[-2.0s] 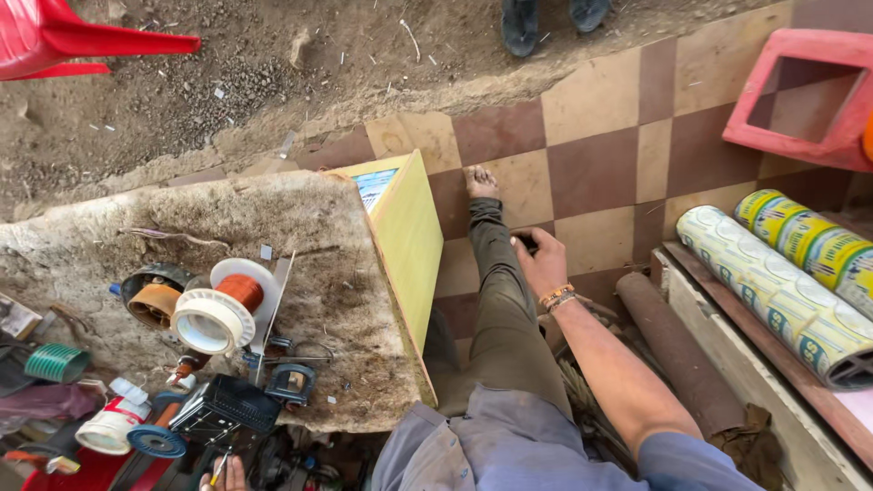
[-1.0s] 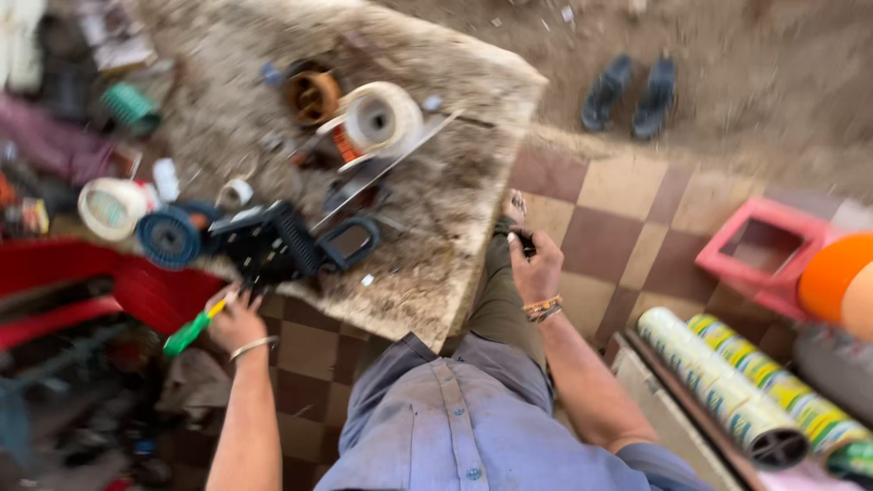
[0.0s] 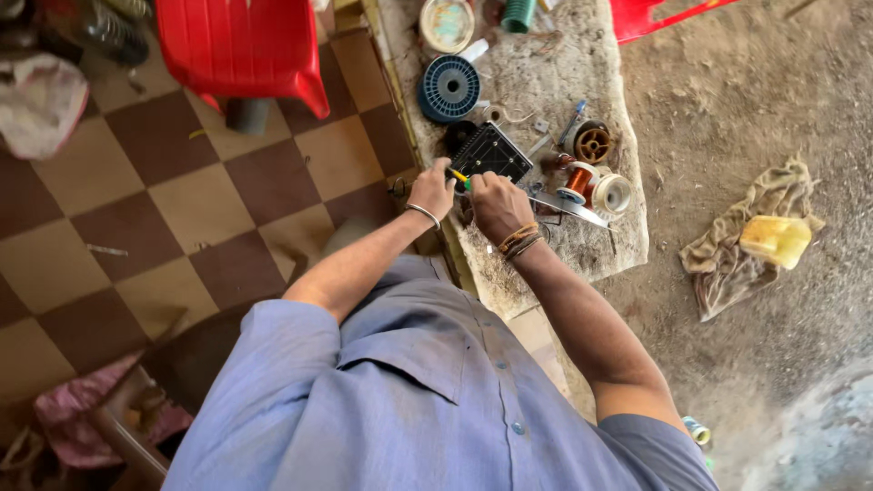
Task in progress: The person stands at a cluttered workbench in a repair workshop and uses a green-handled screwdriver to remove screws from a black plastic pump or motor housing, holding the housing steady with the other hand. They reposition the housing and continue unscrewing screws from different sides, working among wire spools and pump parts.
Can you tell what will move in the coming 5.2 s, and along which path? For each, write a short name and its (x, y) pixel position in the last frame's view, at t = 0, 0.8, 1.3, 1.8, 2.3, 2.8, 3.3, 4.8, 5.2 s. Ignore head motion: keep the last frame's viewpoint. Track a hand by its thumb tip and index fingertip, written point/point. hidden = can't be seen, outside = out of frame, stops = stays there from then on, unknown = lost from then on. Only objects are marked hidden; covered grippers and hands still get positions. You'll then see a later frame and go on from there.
green-handled screwdriver with yellow shaft: (461, 179) (480, 164) (476, 180) (472, 172) (464, 166) (465, 174) (473, 175) (469, 163) (478, 171)
left hand: (456, 176)/(450, 157) (448, 183)/(453, 179) (473, 191)/(461, 178) (478, 179)/(467, 175) (476, 181)/(458, 178) stops
right hand: (470, 187)/(478, 189) (494, 180)/(499, 167) (488, 189)/(494, 183) (483, 183)/(489, 174) (477, 181)/(478, 170) (473, 185)/(488, 182) (477, 183)/(497, 187) (477, 174)/(485, 167) (485, 185)/(491, 172)

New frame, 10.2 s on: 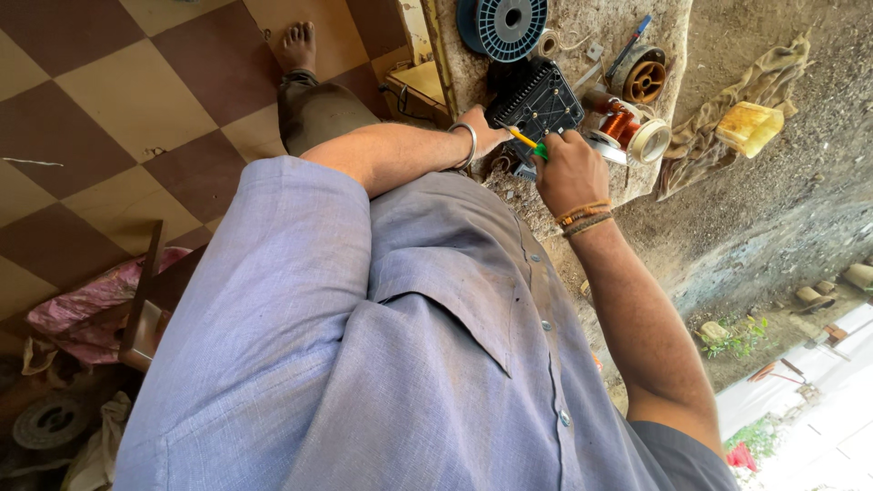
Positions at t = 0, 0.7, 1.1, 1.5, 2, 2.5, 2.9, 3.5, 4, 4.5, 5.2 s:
green-handled screwdriver with yellow shaft: (528, 140) (535, 143) (531, 143) (523, 138) (527, 135) (522, 139) (522, 133) (521, 142) (522, 142) (532, 136) (543, 120)
black plastic pump housing: (537, 104) (539, 107) (537, 103) (538, 102) (536, 103) (538, 102) (537, 102) (538, 106) (540, 105) (550, 103) (552, 89)
left hand: (525, 133)/(493, 117) (524, 134)/(493, 118) (522, 134)/(494, 119) (519, 135)/(493, 121) (523, 133)/(492, 115) (520, 133)/(494, 113) (522, 134)/(494, 112) (523, 131)/(495, 115) (529, 128)/(497, 111) (536, 125)/(501, 100) (534, 119)/(499, 85)
right hand: (533, 155)/(549, 152) (537, 148)/(550, 151) (538, 154)/(553, 142) (521, 151)/(541, 152) (529, 145)/(550, 148) (524, 149)/(550, 163) (524, 145)/(547, 145) (526, 155)/(545, 167) (541, 154)/(546, 165) (529, 148)/(557, 145) (540, 127)/(562, 138)

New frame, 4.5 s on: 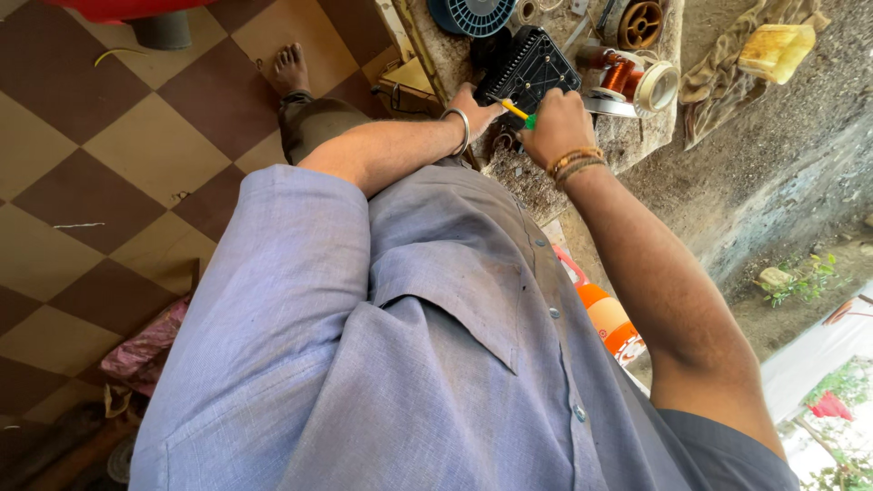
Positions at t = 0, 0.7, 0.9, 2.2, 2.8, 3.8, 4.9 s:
green-handled screwdriver with yellow shaft: (517, 110) (524, 92) (557, 78) (564, 64) (541, 48) (564, 92) (573, 100)
black plastic pump housing: (531, 72) (529, 56) (525, 53) (514, 53) stops
left hand: (521, 98)/(481, 80) (518, 92)/(476, 64) (501, 94)/(477, 57) outside outside outside (541, 69)/(534, 78)
right hand: (516, 124)/(545, 114) (522, 99)/(549, 106) (562, 98)/(578, 104) (570, 86)/(555, 76) (540, 70)/(529, 63) (557, 101)/(554, 93) (547, 86)/(557, 85)

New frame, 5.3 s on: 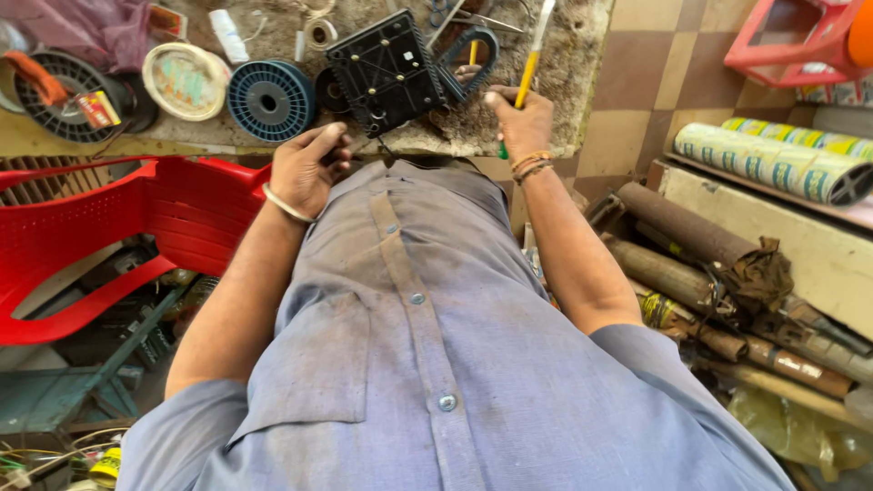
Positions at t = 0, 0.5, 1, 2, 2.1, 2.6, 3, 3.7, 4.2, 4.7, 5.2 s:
green-handled screwdriver with yellow shaft: (527, 78) (483, 83) (473, 78) (478, 72) (477, 72) (474, 78) (473, 76) (457, 95) (481, 94) (463, 104) (485, 91)
left hand: (334, 130)/(341, 129) (313, 137)/(317, 137) (313, 145)/(317, 149) (303, 151)/(307, 151) (302, 152)/(306, 152) (302, 153)/(306, 154) (303, 149)/(307, 153) (311, 131)/(314, 134) (317, 136)/(319, 139) (318, 139)/(320, 142) (309, 144)/(312, 147)
right hand: (483, 93)/(486, 89) (443, 87)/(449, 85) (436, 92)/(442, 91) (439, 85)/(449, 79) (438, 85)/(447, 80) (442, 91)/(446, 90) (443, 90)/(453, 91) (456, 108)/(449, 88) (467, 102)/(467, 94) (453, 106)/(460, 102) (452, 104)/(455, 106)

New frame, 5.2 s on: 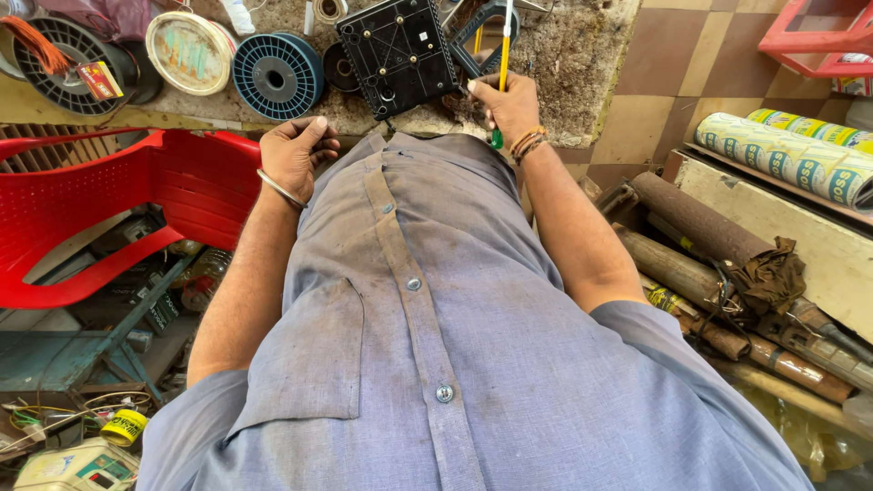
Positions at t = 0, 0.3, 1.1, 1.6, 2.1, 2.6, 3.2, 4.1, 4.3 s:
green-handled screwdriver with yellow shaft: (503, 71) (492, 61) (487, 55) (484, 60) (468, 80) (486, 73) (531, 129) (515, 146) (518, 150)
left hand: (320, 120)/(324, 123) (325, 119)/(328, 123) (315, 122)/(320, 127) (314, 120)/(319, 125) (317, 124)/(320, 128) (322, 73)/(327, 68) (337, 23)/(330, 15) (330, 18)/outside (338, 22)/outside
right hand: (468, 84)/(472, 86) (460, 78)/(464, 68) (451, 71)/(462, 70) (457, 74)/(457, 74) (462, 90)/(461, 68) (476, 85)/(473, 67) (519, 141)/(520, 123) (504, 157)/(507, 140) (505, 159)/(509, 142)

